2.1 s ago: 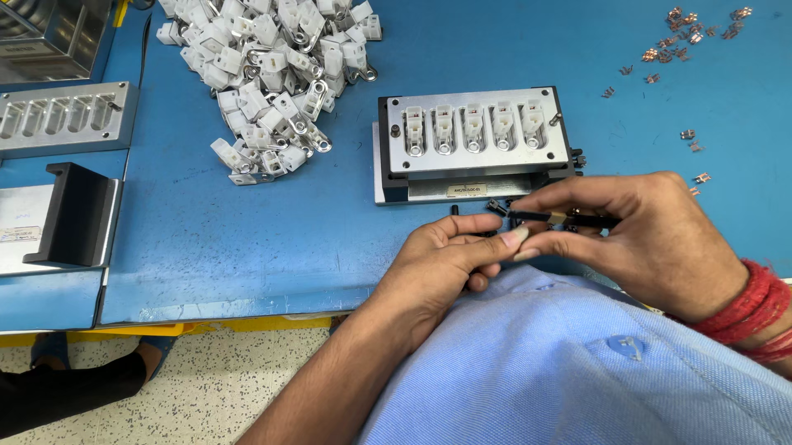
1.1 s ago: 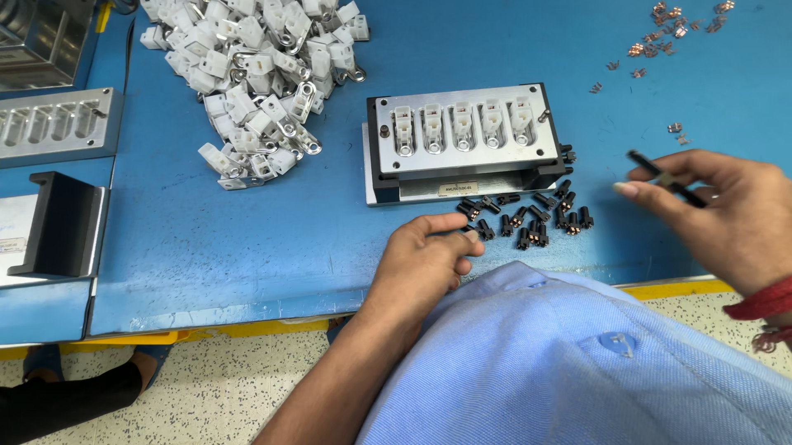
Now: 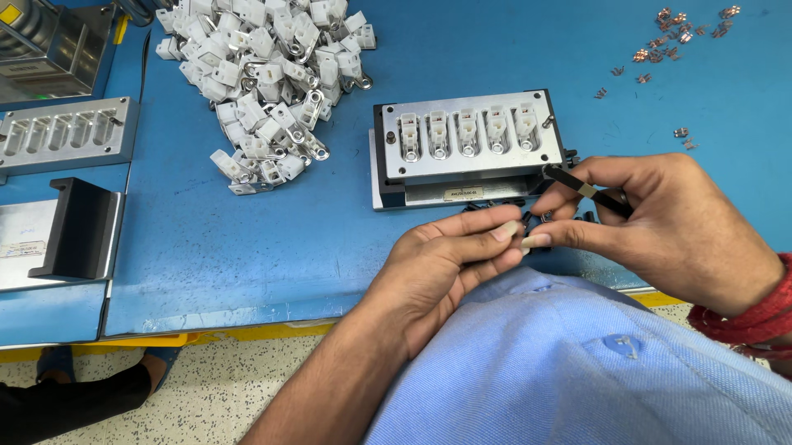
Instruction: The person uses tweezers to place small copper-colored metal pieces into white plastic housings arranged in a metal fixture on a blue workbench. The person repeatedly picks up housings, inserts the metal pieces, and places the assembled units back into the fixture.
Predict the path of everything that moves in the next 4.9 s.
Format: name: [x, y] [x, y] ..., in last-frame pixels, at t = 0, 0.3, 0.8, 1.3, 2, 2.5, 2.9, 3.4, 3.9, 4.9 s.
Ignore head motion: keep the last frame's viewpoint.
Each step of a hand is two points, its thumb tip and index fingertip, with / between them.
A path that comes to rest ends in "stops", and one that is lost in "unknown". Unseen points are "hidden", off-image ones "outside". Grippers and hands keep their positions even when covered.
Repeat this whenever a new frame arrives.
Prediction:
black tweezers: [603, 199] [598, 198] [585, 207] [540, 218] [734, 191] [624, 182] [607, 188] [590, 239] [597, 203] [703, 210]
left hand: [504, 227]/[520, 218] [502, 227]/[508, 214] [504, 237]/[495, 211] [484, 236]/[474, 221] [469, 196]/[477, 221] [508, 217]/[515, 215] [517, 199]/[520, 237] [554, 246]/[518, 284] [506, 244]/[511, 256] [521, 213]/[529, 218]
right hand: [543, 237]/[545, 217] [535, 237]/[530, 211] [529, 239]/[527, 213] [498, 258]/[505, 220] [678, 201]/[693, 191] [562, 205]/[563, 173] [539, 215]/[539, 176] [547, 277]/[532, 240] [547, 225]/[563, 220] [650, 223]/[664, 222]

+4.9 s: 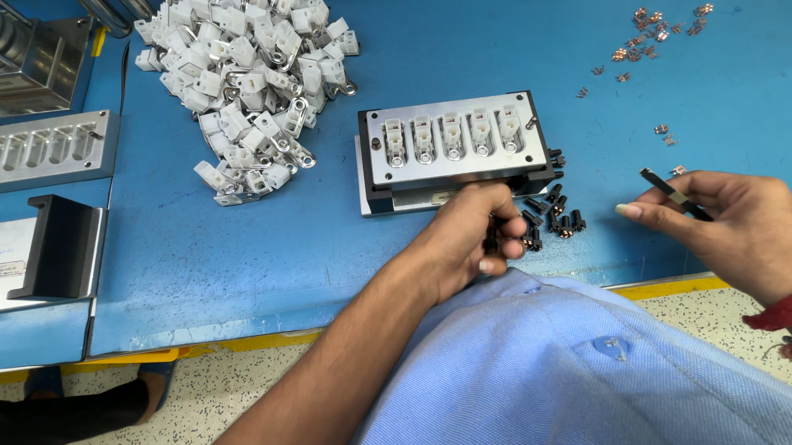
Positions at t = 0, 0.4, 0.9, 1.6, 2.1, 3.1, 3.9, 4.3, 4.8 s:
black tweezers: [687, 204] [714, 202] [722, 178] [577, 216] [583, 225] [616, 197] [613, 193] [582, 223] [599, 242]
small copper clip: [677, 171] hidden hidden [522, 224] hidden hidden hidden hidden hidden
left hand: [509, 214]/[518, 218] [505, 237]/[502, 193] [501, 236]/[512, 207] [501, 220]/[513, 223] [507, 235]/[511, 233] [464, 269]/[478, 248] [486, 229]/[513, 235] [496, 215]/[513, 245] [545, 240]/[534, 283]
right hand: [636, 218]/[650, 216] [658, 212]/[680, 213] [669, 177]/[690, 164] [540, 231]/[523, 216] [542, 245]/[533, 228] [576, 211]/[582, 195] [568, 210]/[563, 190] [530, 229]/[527, 190] [554, 272]/[545, 235]

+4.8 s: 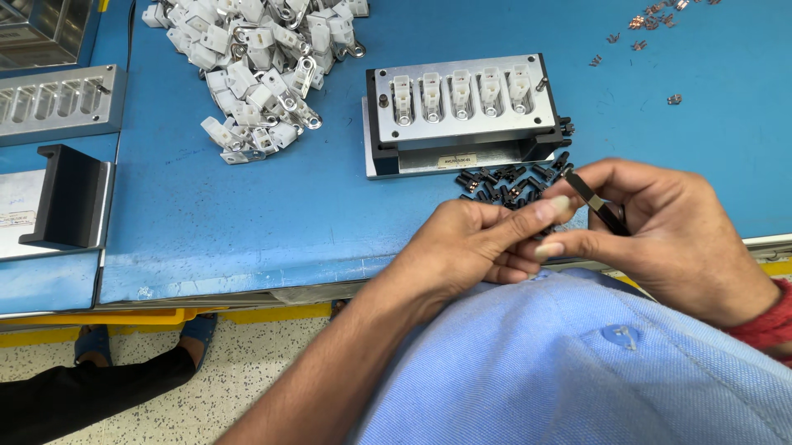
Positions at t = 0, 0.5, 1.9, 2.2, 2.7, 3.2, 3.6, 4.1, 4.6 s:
black tweezers: [604, 213] [618, 204] [634, 215] [613, 207] [583, 198] [602, 214] [642, 251] [641, 207] [603, 243]
five-slot metal fixture plate: [464, 96] [464, 96] [464, 96] [398, 33] outside [22, 192] [22, 192] hidden hidden
five-slot metal fixture plate: [45, 101] [45, 101] [45, 101] [45, 101] [45, 101] [40, 100] [68, 53] [451, 99] [463, 98]
left hand: [550, 207]/[537, 253] [543, 175]/[537, 217] [463, 124]/[468, 138] [359, 48]/[378, 48] outside [111, 121]/[88, 16] [172, 81]/[133, 5] [484, 159]/[524, 44] [404, 43]/outside
right hand: [557, 243]/[550, 206] [572, 219]/[566, 188] [585, 240]/[592, 211] [568, 227]/[572, 195] [543, 220]/[543, 191] [559, 238]/[560, 202] [593, 262]/[607, 231] [594, 233]/[592, 200] [569, 260]/[564, 239]

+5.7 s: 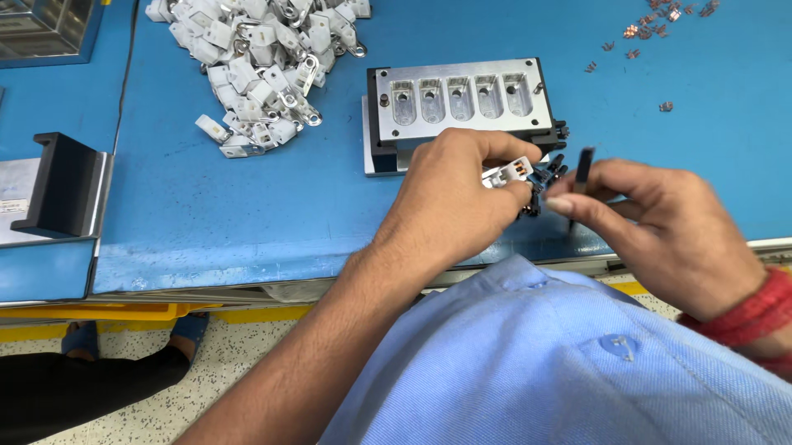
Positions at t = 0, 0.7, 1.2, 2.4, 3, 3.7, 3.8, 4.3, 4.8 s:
black tweezers: [579, 189] [709, 130] [707, 120] [631, 200] [594, 161] [608, 182] [599, 175] [676, 161] [707, 99]
white plastic housing: [507, 173] [463, 138] [400, 94] stops
white plastic housing: hidden hidden hidden [252, 150] [429, 155] [527, 192] [517, 189] [508, 186] [441, 97]
left hand: [523, 188]/[532, 156] [485, 150]/[492, 111] [409, 97]/[381, 59] [261, 153]/[225, 131] [431, 172]/[444, 120] [538, 207]/[568, 157] [516, 217]/[533, 185] [515, 204]/[524, 172] [457, 118]/[443, 82]
right hand: [561, 209]/[556, 198] [638, 129]/[660, 115] [668, 111]/[694, 97] [581, 220]/[589, 190] [544, 189]/[536, 164] [553, 201]/[559, 188] [565, 191]/[560, 184] [632, 166]/[640, 156] [677, 86]/[684, 73]

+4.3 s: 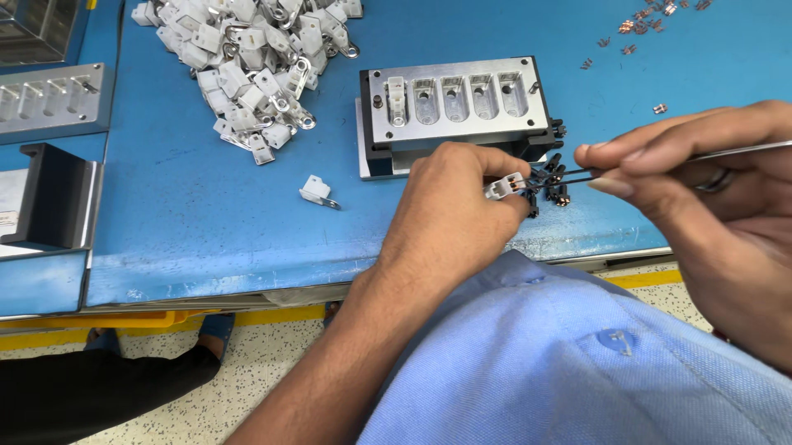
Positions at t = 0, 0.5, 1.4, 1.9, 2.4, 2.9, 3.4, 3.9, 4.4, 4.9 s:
black tweezers: [674, 161] [706, 97] [612, 193] [632, 131] [628, 144] [695, 134] [699, 102] [689, 148] [591, 192] [610, 168]
white plastic housing: [505, 187] [436, 98] [425, 97] stops
white plastic housing: [318, 192] [318, 192] [312, 203] [512, 159] [526, 173] [515, 166] [460, 82] [454, 96] stops
white plastic housing: [260, 148] [260, 148] [260, 148] [260, 148] [260, 148] [260, 148] [260, 148] [260, 148] [312, 178] [500, 176]
left hand: [512, 204]/[521, 172] [453, 118]/[437, 82] [342, 206]/[310, 175] [524, 181]/[533, 130] [544, 193]/[550, 163] [522, 192]/[531, 160] [472, 97]/[459, 63] [295, 136]/[237, 107] [328, 196]/[305, 173] [523, 193]/[523, 154]
right hand: [631, 167]/[638, 156] [675, 85]/[681, 71] [556, 210]/[578, 189] [583, 153]/[569, 146] [557, 167]/[569, 156] [645, 140]/[642, 127] [634, 113]/[647, 88] [661, 143]/[640, 144] [546, 216]/[559, 193] [566, 195]/[556, 178]

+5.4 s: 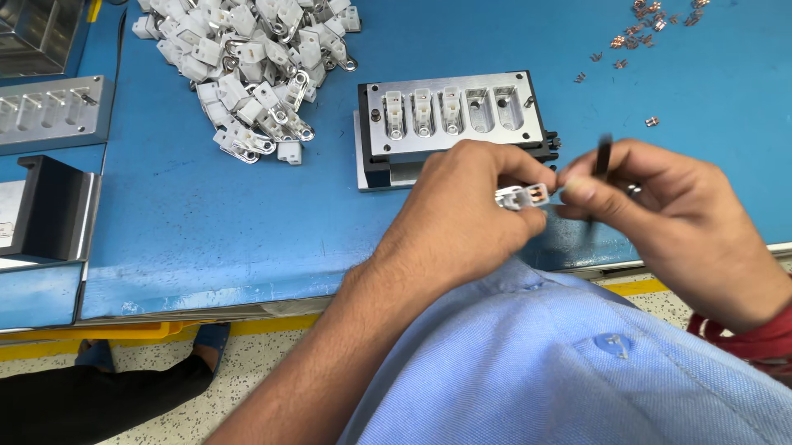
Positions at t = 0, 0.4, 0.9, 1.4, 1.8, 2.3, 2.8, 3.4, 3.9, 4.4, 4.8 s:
black tweezers: [598, 180] [681, 165] [691, 113] [635, 183] [548, 210] [585, 195] [594, 171] [646, 176] [706, 110] [687, 141] [669, 139]
five-slot metal fixture plate: [454, 112] [454, 112] [454, 112] [454, 112] [454, 112] [454, 112] [454, 112] [454, 112] [454, 112] [453, 111] [86, 73]
white plastic housing: [523, 197] [513, 188] [491, 91] [480, 107] [480, 107] [480, 107] [480, 107] [480, 107] [480, 107] [480, 107] hidden
white plastic housing: [290, 152] [290, 152] [290, 152] [289, 152] [289, 152] [353, 128] [513, 191] [507, 196] [518, 88] [506, 106] hidden
left hand: [534, 219]/[543, 184] [527, 212]/[534, 180] [511, 103]/[492, 67] [326, 115]/[289, 84] [316, 181]/[299, 161] [374, 143]/[345, 117] [524, 211]/[537, 163] [513, 220]/[517, 185] [533, 101]/[515, 63] [454, 129]/[464, 134] [29, 66]/[70, 30]
right hand: [589, 194]/[572, 190] [636, 172]/[631, 164] [634, 124]/[648, 102] [607, 184]/[591, 179] [507, 237]/[518, 211] [543, 223]/[532, 207] [541, 201]/[546, 191] [600, 187]/[606, 170] [659, 117]/[676, 100] [646, 139]/[658, 128] [629, 139]/[639, 127]

